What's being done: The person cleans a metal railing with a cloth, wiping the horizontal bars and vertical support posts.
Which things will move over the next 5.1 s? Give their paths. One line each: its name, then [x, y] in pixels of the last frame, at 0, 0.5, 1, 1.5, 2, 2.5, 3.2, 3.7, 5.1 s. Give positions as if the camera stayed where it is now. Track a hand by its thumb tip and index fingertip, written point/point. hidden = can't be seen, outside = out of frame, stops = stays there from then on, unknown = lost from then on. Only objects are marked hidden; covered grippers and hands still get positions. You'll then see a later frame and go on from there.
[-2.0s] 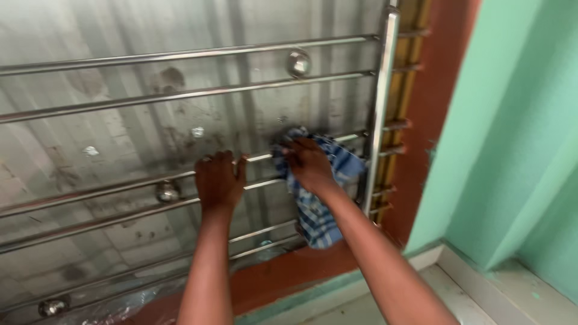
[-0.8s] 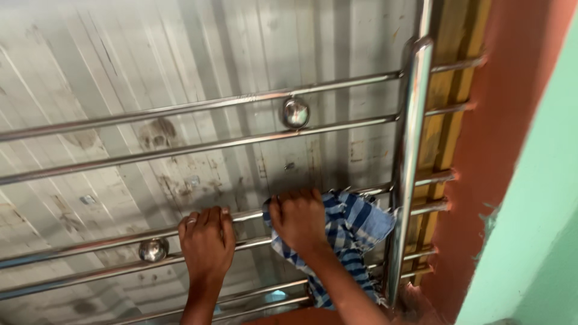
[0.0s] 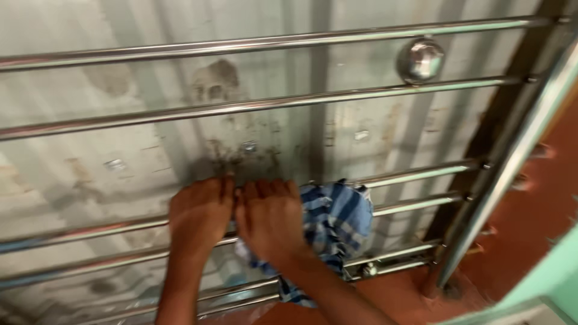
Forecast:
blue and white checked cloth: [316, 230] [329, 233] [359, 217] [436, 216] [358, 238] [376, 202] [352, 217] [365, 211] [341, 217]
left hand: [238, 185]/[228, 185] [233, 178]/[224, 195] [231, 181]/[225, 204] [226, 180]/[219, 195] [224, 184]/[217, 204] [247, 164]/[239, 180] [272, 163]/[264, 183] [272, 160]/[266, 178] [273, 161]/[267, 179]
right hand: [239, 197]/[247, 198] [247, 201]/[256, 199] [271, 188]/[282, 194] [365, 163]/[363, 160] [323, 188]/[322, 184] [312, 177]/[307, 168] [296, 182]/[302, 182] [303, 179]/[309, 178] [303, 175]/[310, 177]

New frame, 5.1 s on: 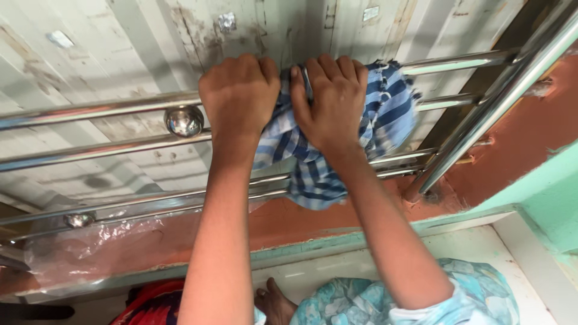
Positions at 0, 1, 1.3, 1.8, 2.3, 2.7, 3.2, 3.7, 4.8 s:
blue and white checked cloth: [339, 131] [452, 105] [429, 118] [442, 121] [422, 130] [336, 124] [342, 152] [354, 146] [339, 154]
left hand: [259, 53]/[253, 79] [279, 57]/[269, 75] [376, 59]/[362, 81] [380, 49]/[366, 72] [360, 63]/[335, 82] [245, 63]/[231, 84] [239, 73]/[233, 75] [243, 78]/[236, 76] [243, 90]/[234, 82]
right hand: [298, 76]/[307, 79] [441, 43]/[440, 50] [410, 60]/[416, 63] [423, 61]/[428, 60] [413, 63]/[417, 60] [266, 96]/[270, 78] [334, 129]/[328, 111] [339, 102]/[343, 103] [331, 120]/[326, 114]

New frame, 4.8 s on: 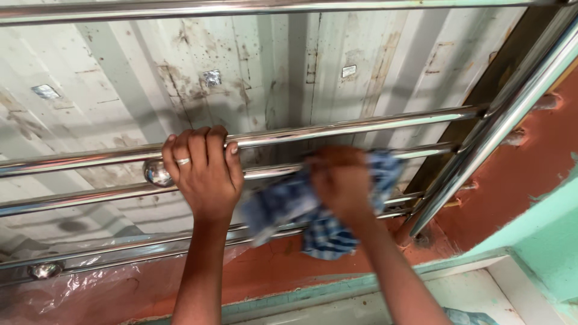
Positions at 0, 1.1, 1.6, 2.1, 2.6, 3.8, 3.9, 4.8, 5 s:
blue and white checked cloth: [325, 200] [384, 189] [397, 191] [395, 196] [348, 211] [368, 192] [353, 197] [288, 205] [255, 212]
left hand: [231, 142]/[222, 134] [285, 151]/[273, 157] [275, 149]/[271, 162] [283, 149]/[272, 166] [281, 152]/[268, 168] [278, 150]/[271, 169] [279, 151]/[272, 166] [180, 197]/[174, 185] [135, 204]/[109, 179]
right hand: [316, 168]/[311, 162] [340, 157]/[346, 160] [362, 156]/[362, 152] [403, 143]/[404, 146] [311, 168]/[316, 170] [314, 163]/[317, 161] [307, 165]/[310, 163] [220, 175]/[226, 168] [216, 183]/[213, 171]

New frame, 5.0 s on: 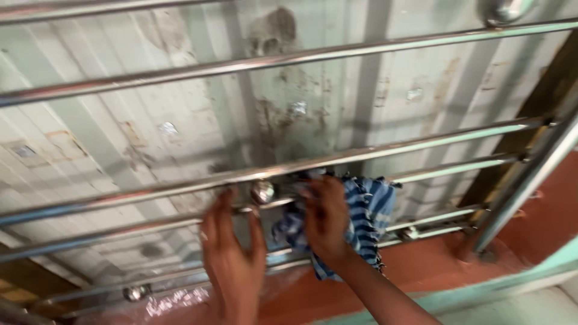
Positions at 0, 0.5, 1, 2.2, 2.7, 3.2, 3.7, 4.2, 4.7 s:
blue and white checked cloth: [348, 221] [292, 213] [324, 222] [318, 229] [303, 224] [339, 237] [292, 232] [302, 235] [318, 231]
left hand: [251, 213]/[231, 192] [243, 217]/[223, 192] [260, 232]/[248, 211] [233, 246]/[209, 219] [241, 247]/[210, 219] [241, 250]/[216, 220] [242, 242]/[236, 217] [249, 246]/[250, 225] [263, 243]/[258, 223]
right hand: [309, 195]/[307, 185] [256, 199]/[280, 188] [248, 196]/[280, 169] [251, 225]/[239, 201] [244, 226]/[245, 203] [313, 239]/[305, 189] [252, 208]/[280, 171] [257, 219]/[277, 183] [280, 222]/[282, 188]

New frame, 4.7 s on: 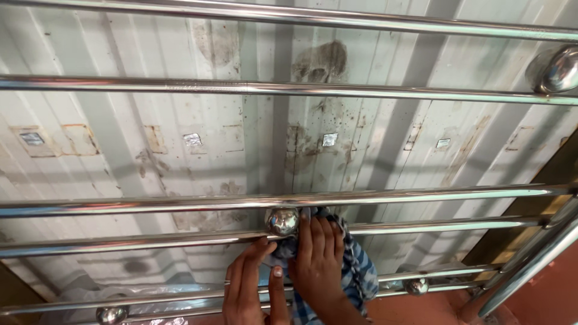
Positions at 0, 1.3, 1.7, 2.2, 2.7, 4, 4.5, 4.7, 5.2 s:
blue and white checked cloth: [332, 264] [363, 274] [341, 269] [399, 264] [420, 264] [412, 262] [477, 273] [506, 285] outside
left hand: [273, 269]/[271, 247] [290, 269]/[296, 240] [296, 277]/[305, 238] [305, 275]/[312, 238] [308, 273]/[311, 239] [311, 275]/[315, 233] [346, 279]/[335, 230] [416, 279]/[411, 232] [544, 273]/[539, 229]
right hand: [292, 248]/[301, 213] [341, 244]/[343, 223] [305, 237]/[310, 222] [333, 232]/[334, 215] [351, 242]/[351, 217] [341, 232]/[342, 218] [444, 243]/[451, 220] [474, 247]/[482, 223] outside

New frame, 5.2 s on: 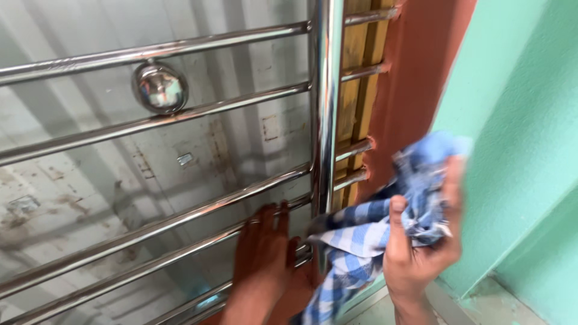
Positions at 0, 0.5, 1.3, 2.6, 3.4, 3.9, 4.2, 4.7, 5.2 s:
blue and white checked cloth: [393, 226] [344, 221] [332, 182] [332, 197] [318, 237] [326, 251] [328, 207] [334, 206] [332, 238]
left hand: [294, 237]/[285, 197] [272, 182]/[280, 161] [278, 165]/[270, 183] [276, 170]/[269, 194] [274, 167]/[267, 189] [278, 168]/[266, 180] [280, 168]/[269, 181] [284, 166]/[274, 174] [283, 165]/[274, 175]
right hand: [393, 205]/[421, 174] [307, 198]/[299, 174] [304, 136]/[328, 99] [305, 115]/[361, 85] [299, 185]/[334, 158] [304, 216]/[336, 196] [305, 148]/[343, 120] [309, 166]/[344, 141] [310, 201]/[338, 180]

